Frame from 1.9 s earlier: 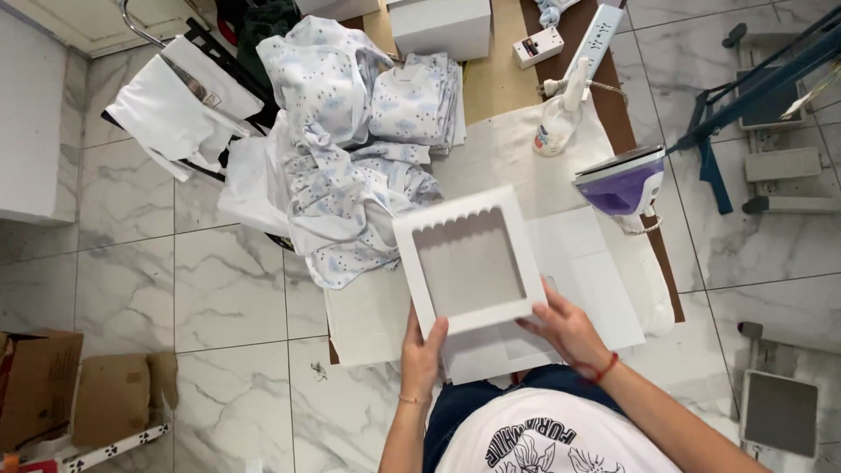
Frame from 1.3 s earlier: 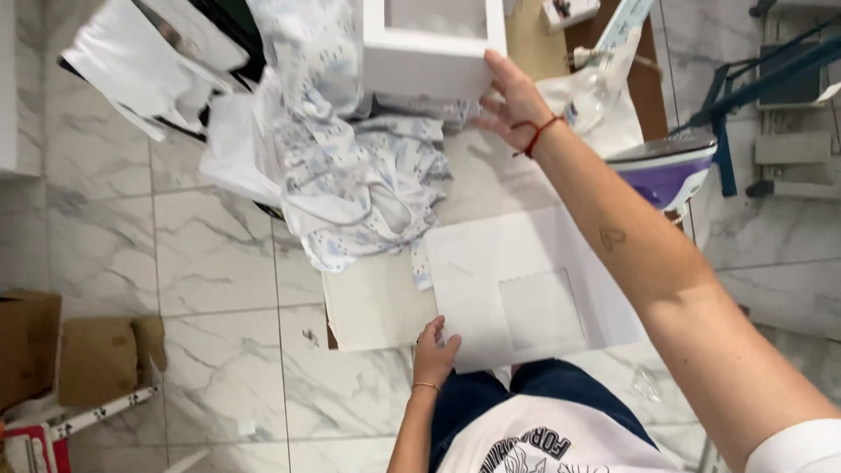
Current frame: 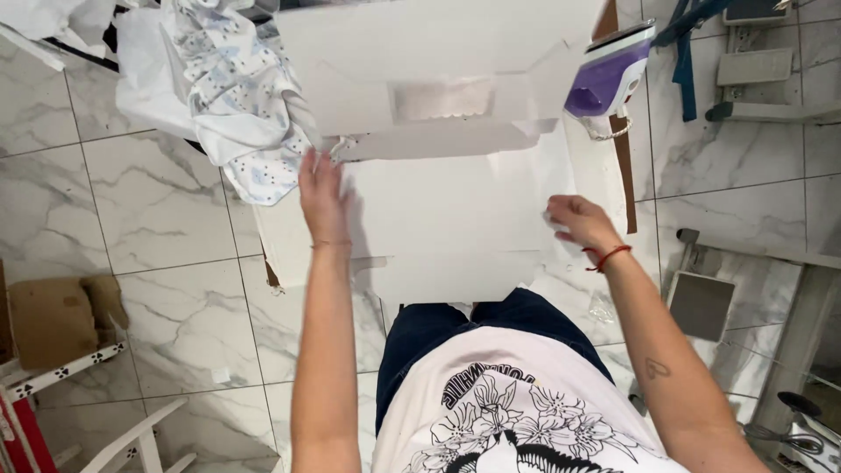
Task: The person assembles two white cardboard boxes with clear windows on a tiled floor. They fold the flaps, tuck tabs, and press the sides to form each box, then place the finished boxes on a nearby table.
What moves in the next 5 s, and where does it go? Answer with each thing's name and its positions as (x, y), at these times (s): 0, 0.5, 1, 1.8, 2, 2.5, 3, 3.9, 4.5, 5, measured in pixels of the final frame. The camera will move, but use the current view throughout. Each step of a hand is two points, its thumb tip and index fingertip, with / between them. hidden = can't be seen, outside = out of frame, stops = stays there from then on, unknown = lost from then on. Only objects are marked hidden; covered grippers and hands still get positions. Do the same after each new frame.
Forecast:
left hand: (324, 155)/(309, 150) (414, 242)/(375, 216) (449, 250)/(416, 221) (407, 297)/(383, 260) (393, 299)/(353, 294) (430, 295)/(410, 258) (435, 285)/(445, 268) (426, 224)/(416, 228) (565, 242)/(550, 173) (485, 243)/(496, 201)
right hand: (549, 206)/(555, 201) (483, 223)/(507, 193) (439, 241)/(454, 210) (491, 227)/(497, 199) (526, 262)/(539, 260) (515, 260)/(520, 242) (494, 277)/(485, 256) (474, 223)/(495, 209) (505, 292)/(514, 282) (506, 292)/(511, 273)

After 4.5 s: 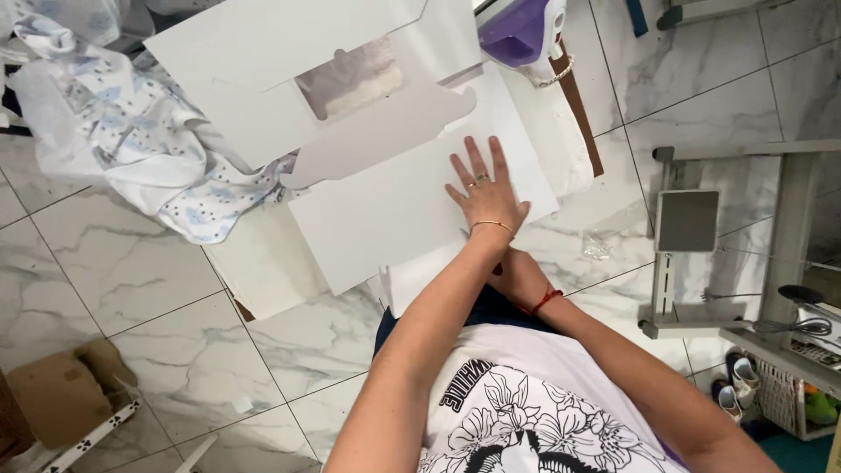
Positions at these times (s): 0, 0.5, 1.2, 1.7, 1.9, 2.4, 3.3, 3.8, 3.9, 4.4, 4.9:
white cardboard window box: (381, 151) (371, 148) (367, 155) (369, 155) (369, 152) (363, 160) (384, 162) (379, 150) (378, 150) (362, 181) (367, 173)
left hand: (525, 207)/(492, 140) (447, 226)/(447, 180) (433, 229)/(446, 179) (426, 237)/(432, 195) (436, 236)/(439, 188) (407, 235)/(403, 195) (389, 233)/(382, 222) (390, 226)/(389, 228) (379, 232)/(381, 235) (357, 280)/(378, 259) (302, 201)/(240, 186)
right hand: (480, 271)/(488, 258) (479, 272)/(480, 251) (476, 262)/(469, 245) (469, 266)/(460, 250) (463, 251)/(459, 242) (455, 229)/(457, 213) (385, 306)/(402, 301) (385, 268)/(386, 257) (386, 252)/(384, 267) (477, 154)/(473, 151) (449, 160)/(458, 156)

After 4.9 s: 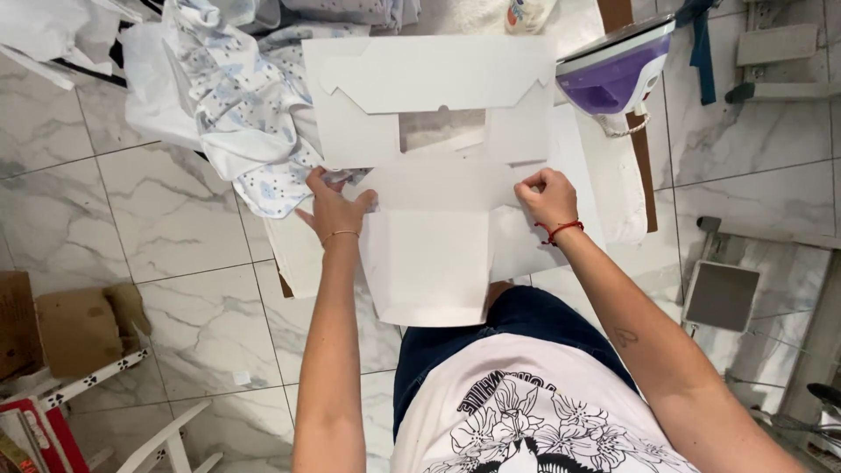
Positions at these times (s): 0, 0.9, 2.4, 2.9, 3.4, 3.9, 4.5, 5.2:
white cardboard window box: (438, 184) (444, 174) (447, 247) (440, 238) (432, 236) (434, 234) (436, 220) (434, 226)
left hand: (374, 197)/(322, 172) (497, 204)/(468, 193) (487, 246)/(463, 227) (489, 246)/(482, 249) (479, 259)/(482, 266) (379, 281)/(347, 258) (384, 281)/(391, 273) (377, 276)/(354, 259)
right hand: (516, 188)/(524, 186) (512, 161)/(509, 155) (501, 249)/(508, 236) (490, 255)/(504, 257) (490, 261)/(504, 267) (400, 251)/(381, 252) (400, 221)/(398, 234) (385, 241)/(392, 249)

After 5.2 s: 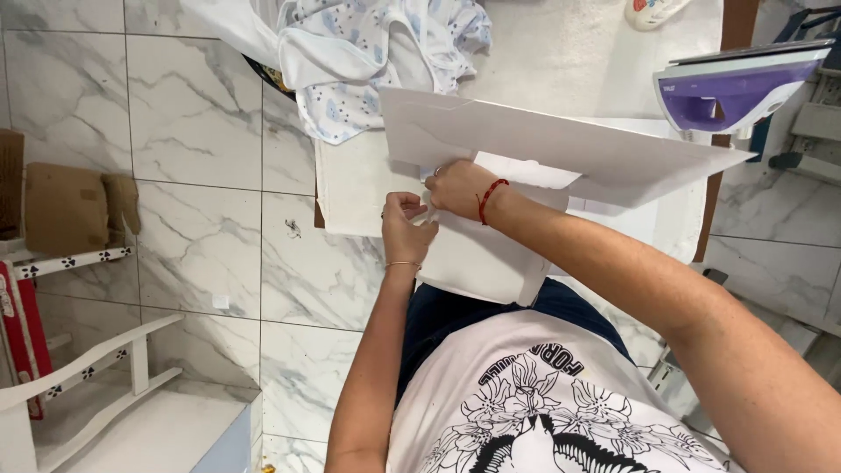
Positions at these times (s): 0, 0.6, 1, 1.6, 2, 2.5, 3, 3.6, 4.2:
white cardboard window box: (506, 191) (511, 194) (512, 192) (542, 204) (557, 205) (556, 203) (571, 210) (578, 143) (516, 201)
left hand: (432, 225)/(414, 201) (438, 200)/(372, 163) (446, 145)/(381, 63) (497, 106)/(478, 87) (494, 145)/(462, 96) (483, 162)/(460, 120) (495, 177)/(483, 135) (463, 136)/(435, 59) (451, 153)/(426, 138)
right hand: (449, 192)/(453, 203) (441, 165)/(430, 160) (505, 142)/(491, 66) (579, 140)/(545, 105) (541, 201)/(523, 143) (698, 284)/(699, 210) (674, 261)/(630, 239) (720, 46)/(733, 43) (608, 149)/(639, 139)

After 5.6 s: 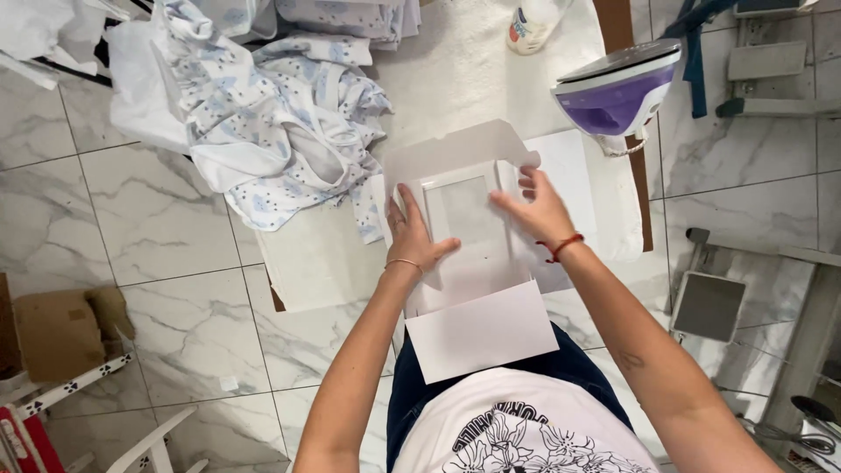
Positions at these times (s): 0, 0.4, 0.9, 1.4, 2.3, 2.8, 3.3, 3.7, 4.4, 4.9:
white cardboard window box: (467, 250) (463, 196) (448, 207) (443, 199) (427, 200) (446, 198) (431, 249) (431, 213) (426, 216) (425, 206)
left hand: (459, 243)/(398, 184) (376, 199)/(348, 153) (545, 286)/(514, 248) (511, 198)/(518, 184) (506, 201)/(519, 197) (468, 200)/(458, 201) (451, 210)/(445, 214) (445, 231)/(441, 235) (486, 255)/(481, 266) (495, 264)/(494, 240)
right hand: (490, 194)/(522, 171) (562, 170)/(570, 195) (536, 237)/(538, 225) (518, 228)/(549, 164) (504, 223)/(521, 178) (551, 219)/(546, 171) (468, 346)/(462, 247) (473, 295)/(532, 207) (491, 280)/(516, 204) (493, 262)/(526, 195)

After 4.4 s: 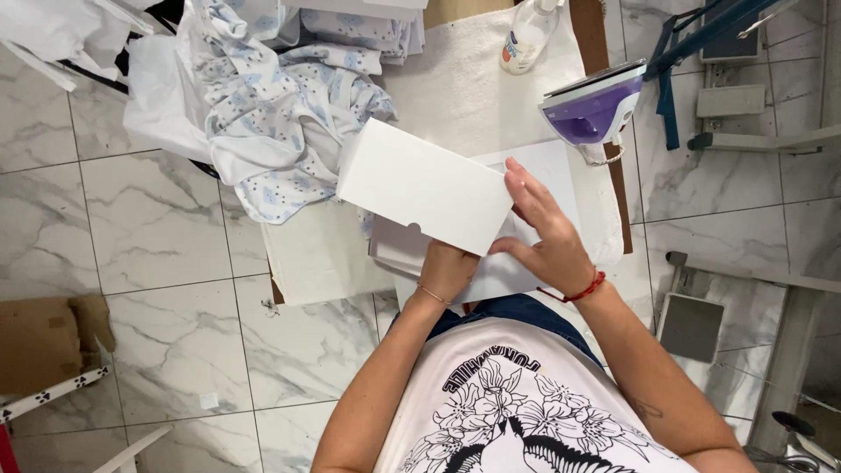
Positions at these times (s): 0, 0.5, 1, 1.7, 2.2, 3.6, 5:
white cardboard window box: (427, 197) (429, 181) (437, 197) (454, 218) (440, 240) (399, 255) (375, 257)
left hand: (479, 243)/(475, 254) (489, 240)/(488, 219) (487, 217)/(492, 207) (495, 284)/(482, 249) (384, 245)/(360, 241) (426, 240)/(434, 260) (300, 284)/(311, 259)
right hand: (485, 245)/(508, 172) (488, 228)/(517, 163) (489, 235)/(539, 166) (532, 223)/(538, 171) (370, 250)/(348, 257) (436, 226)/(440, 229) (434, 307)/(407, 311)

